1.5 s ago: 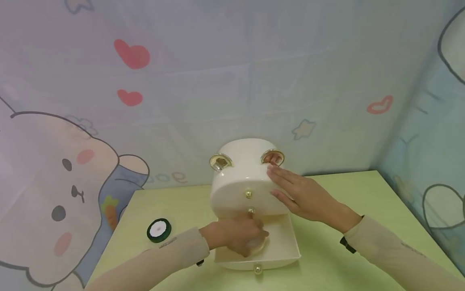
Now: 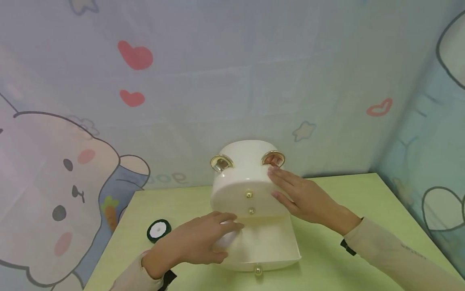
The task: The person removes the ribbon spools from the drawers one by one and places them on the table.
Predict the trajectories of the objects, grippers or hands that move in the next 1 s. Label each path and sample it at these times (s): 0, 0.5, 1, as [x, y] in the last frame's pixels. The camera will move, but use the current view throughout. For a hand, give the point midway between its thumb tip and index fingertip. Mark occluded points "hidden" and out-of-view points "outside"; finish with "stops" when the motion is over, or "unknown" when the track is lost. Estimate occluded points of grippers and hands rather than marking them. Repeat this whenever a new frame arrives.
cream ribbon spool: [227, 238] [201, 233] [180, 237]
left hand: [233, 235] [208, 228] [191, 230]

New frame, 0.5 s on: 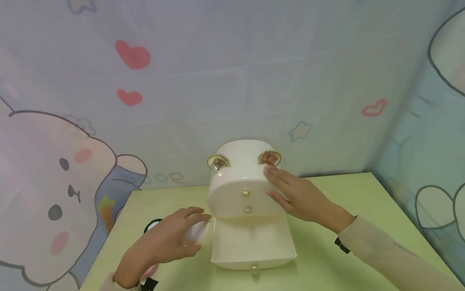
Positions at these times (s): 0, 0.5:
cream ribbon spool: [198, 232] [177, 236]
left hand: [205, 227] [188, 229]

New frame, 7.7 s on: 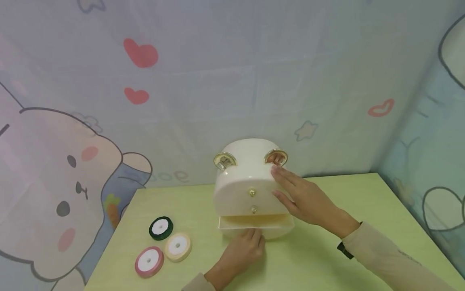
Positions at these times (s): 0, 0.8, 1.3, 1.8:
left hand: [255, 230] [253, 223] stops

